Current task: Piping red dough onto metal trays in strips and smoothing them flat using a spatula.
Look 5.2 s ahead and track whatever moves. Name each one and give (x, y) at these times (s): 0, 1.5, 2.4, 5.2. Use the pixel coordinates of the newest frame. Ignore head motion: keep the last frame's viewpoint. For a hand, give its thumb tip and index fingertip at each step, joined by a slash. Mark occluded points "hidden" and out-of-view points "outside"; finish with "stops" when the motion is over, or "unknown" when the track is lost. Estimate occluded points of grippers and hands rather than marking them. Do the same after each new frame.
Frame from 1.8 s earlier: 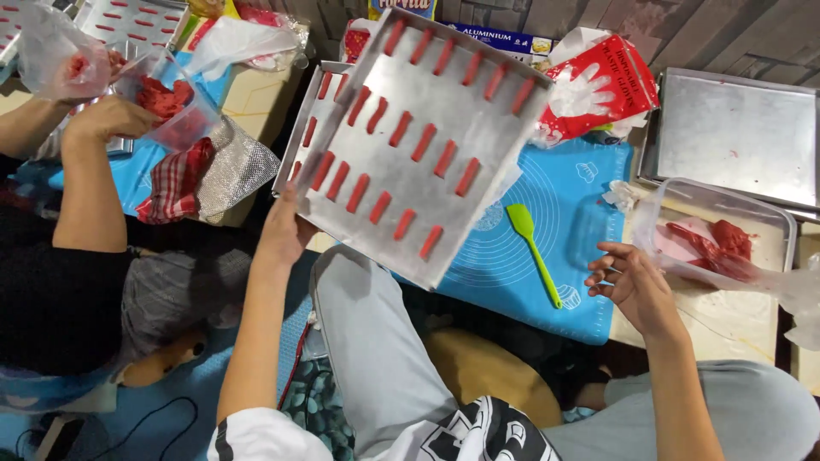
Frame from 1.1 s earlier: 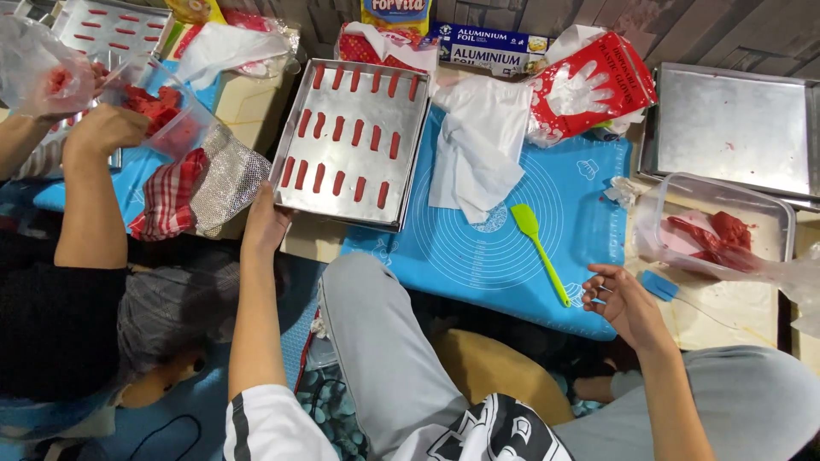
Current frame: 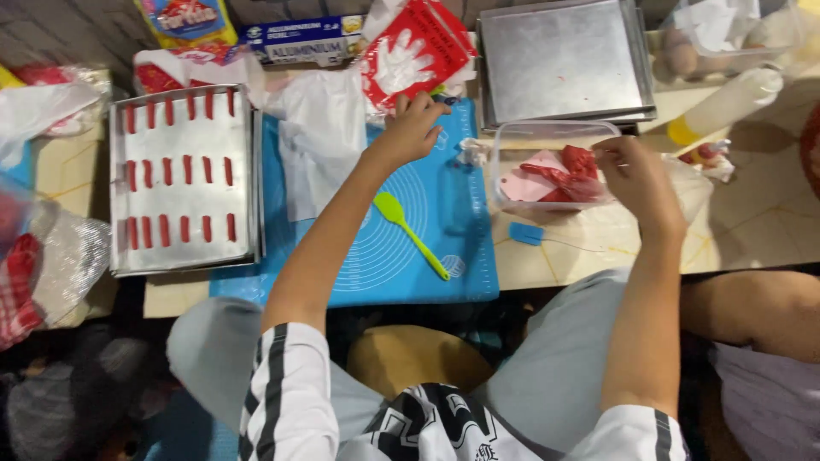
empty metal tray: (560, 63) (376, 128) (386, 208) (384, 205)
left hand: (437, 131)/(443, 114) (248, 213)/(246, 212) (346, 281)/(337, 268) unknown
right hand: (604, 158)/(604, 143) (550, 176)/(549, 165) (541, 178)/(562, 160) (464, 139)/(463, 143)

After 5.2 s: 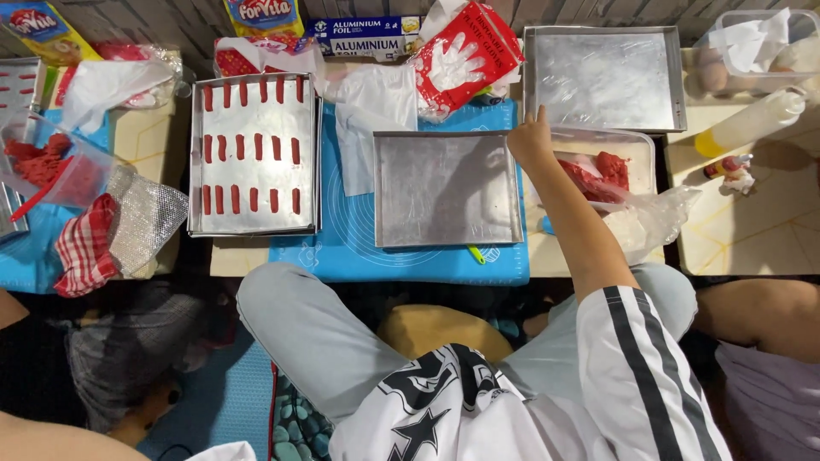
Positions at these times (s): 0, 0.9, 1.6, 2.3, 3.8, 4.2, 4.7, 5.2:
crumpled white tissue: hidden (426, 139) (389, 138) (376, 169) (452, 227) (448, 148) (405, 172) (436, 146)
right hand: (526, 138)/(524, 142) (435, 144)/(434, 133) (401, 140)/(394, 135) (385, 167)/(373, 163) (467, 220)/(453, 225) (459, 153)/(451, 144) (415, 167)/(412, 165) (445, 150)/(440, 140)

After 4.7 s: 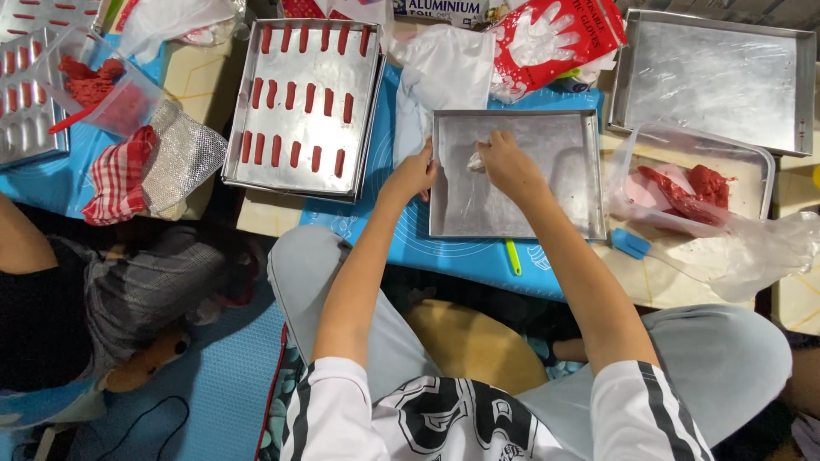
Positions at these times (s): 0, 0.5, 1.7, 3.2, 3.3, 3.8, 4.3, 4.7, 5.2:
crumpled white tissue: (477, 160) (516, 137) (439, 164) (515, 190) (511, 193) (447, 206) (539, 217) (477, 219) (517, 228)
right hand: (488, 156)/(485, 154) (525, 143)/(521, 131) (452, 172)/(445, 169) (529, 195)/(514, 187) (525, 201)/(512, 190) (461, 212)/(450, 206) (550, 223)/(538, 214) (483, 227)/(475, 215) (537, 238)/(521, 237)

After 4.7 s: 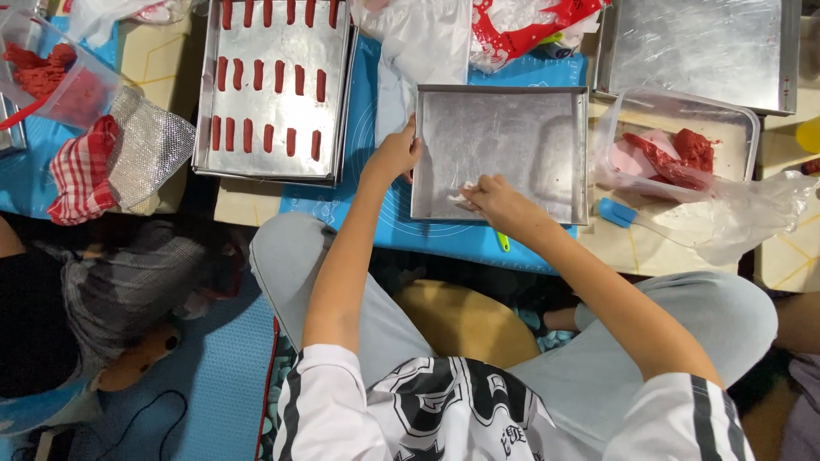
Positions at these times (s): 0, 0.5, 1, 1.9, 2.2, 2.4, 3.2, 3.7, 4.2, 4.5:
crumpled white tissue: (464, 199) (504, 205) (555, 180) (536, 186) (512, 206) (497, 210) (418, 173) (511, 214) (532, 168) (496, 169)
right hand: (470, 206)/(461, 194) (524, 215)/(508, 215) (566, 189)/(556, 163) (546, 192)/(538, 178) (532, 220)/(505, 210) (512, 226)/(487, 221) (422, 187)/(424, 180) (519, 217)/(520, 220) (538, 170)/(543, 166) (504, 172)/(504, 169)

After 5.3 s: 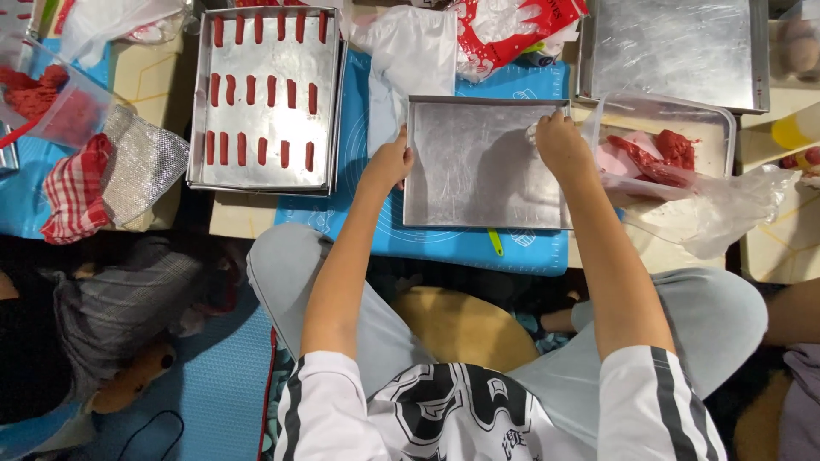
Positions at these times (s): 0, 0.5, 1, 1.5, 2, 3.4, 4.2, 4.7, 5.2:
empty metal tray: (488, 163) (489, 162) (489, 164) (490, 162) (479, 161) (482, 181) (478, 181) (479, 180) (489, 160)
crumpled white tissue: (534, 132) (507, 112) (456, 150) (530, 215) (616, 67) (594, 48) stops
clear piping bag with red dough: (668, 177) (668, 177) (668, 177) (668, 177) (668, 177) (641, 138) (625, 158) (630, 165) (585, 191)
left hand: (408, 152)/(403, 128) (409, 151)/(405, 126) (410, 152)/(403, 126) (412, 153)/(405, 124) (406, 141)/(404, 105) (409, 165)/(400, 140) (403, 166)/(395, 140) (403, 171)/(395, 149) (436, 125)/(415, 116)
right hand: (549, 129)/(552, 132) (508, 110)/(526, 109) (470, 153)/(464, 150) (536, 217)/(535, 209) (667, 89)/(667, 63) (637, 138)/(624, 119) (615, 150)/(608, 132) (677, 127)/(642, 158) (613, 149)/(576, 158)

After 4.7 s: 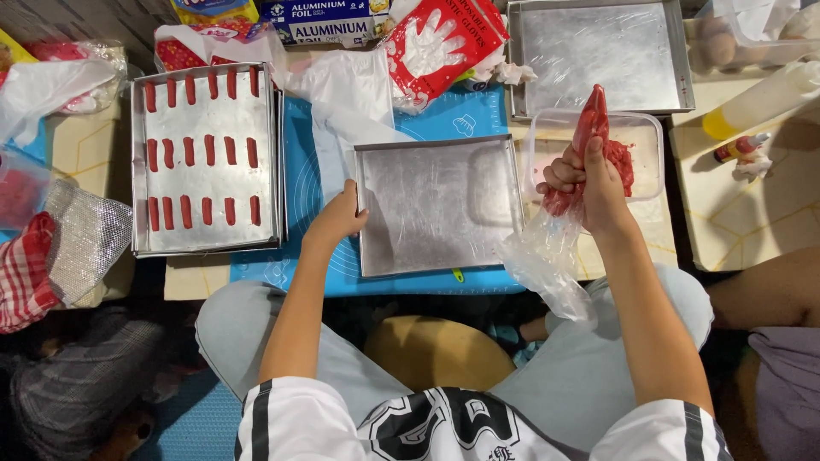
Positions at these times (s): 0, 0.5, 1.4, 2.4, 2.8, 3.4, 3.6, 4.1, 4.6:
empty metal tray: (439, 206) (440, 191) (438, 129) (430, 118) (433, 118) (429, 116) stops
clear piping bag with red dough: (571, 177) (533, 208) (451, 214) (438, 215) stops
left hand: (363, 210)/(353, 189) (380, 166)/(363, 158) (339, 145)/(343, 123) (320, 143)/(330, 119) stops
right hand: (606, 137)/(582, 169) (551, 166)/(520, 178) (427, 228)/(441, 205) (401, 236)/(407, 209) (400, 235)/(406, 211) (403, 231)/(405, 215) (406, 230)/(407, 217) (413, 225)/(410, 216) (421, 219)/(417, 215)

